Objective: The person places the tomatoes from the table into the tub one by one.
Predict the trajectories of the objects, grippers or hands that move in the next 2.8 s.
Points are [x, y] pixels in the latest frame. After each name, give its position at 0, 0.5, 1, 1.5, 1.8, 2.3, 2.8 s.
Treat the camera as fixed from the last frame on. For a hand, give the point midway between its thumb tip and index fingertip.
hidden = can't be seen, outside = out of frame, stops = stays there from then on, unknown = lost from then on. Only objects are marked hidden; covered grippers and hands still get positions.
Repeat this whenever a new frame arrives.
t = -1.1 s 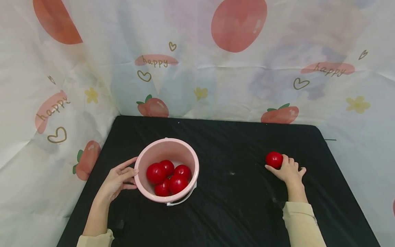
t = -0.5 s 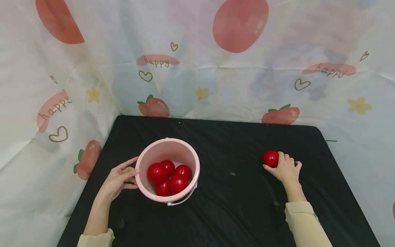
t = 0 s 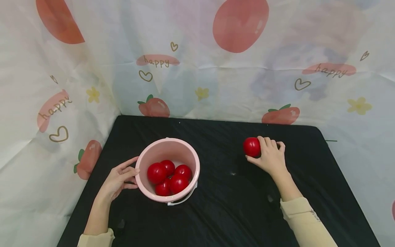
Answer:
red tomato: [252, 147] [213, 144] [180, 151] [173, 158] [171, 161] [172, 164] [174, 165]
right hand: [259, 148] [221, 143] [190, 151] [181, 158] [180, 161] [181, 163] [183, 163]

